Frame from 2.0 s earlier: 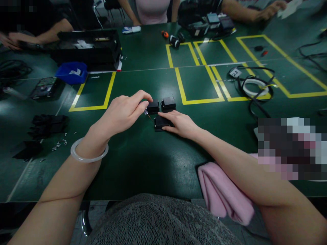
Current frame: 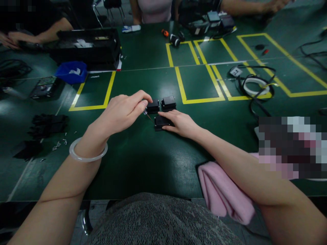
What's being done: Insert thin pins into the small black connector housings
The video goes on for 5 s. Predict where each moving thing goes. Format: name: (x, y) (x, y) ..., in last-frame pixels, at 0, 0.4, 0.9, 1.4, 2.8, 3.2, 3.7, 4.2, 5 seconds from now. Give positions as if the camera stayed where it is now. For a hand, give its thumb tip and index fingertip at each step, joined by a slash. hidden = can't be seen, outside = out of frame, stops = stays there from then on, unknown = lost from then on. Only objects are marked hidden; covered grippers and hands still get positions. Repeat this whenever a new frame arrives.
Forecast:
left hand: (145, 102)/(149, 101) (146, 103)/(151, 101) (147, 104)/(151, 101) (146, 103)/(151, 101) (147, 103)/(152, 99) (146, 103)/(151, 101) (146, 102)/(150, 102) (148, 101)/(149, 105) (148, 101)/(145, 109)

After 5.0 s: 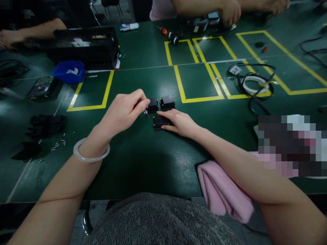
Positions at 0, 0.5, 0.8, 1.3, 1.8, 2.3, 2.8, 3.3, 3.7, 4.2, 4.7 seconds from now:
left hand: (147, 101)/(144, 108) (147, 100)/(149, 102) stops

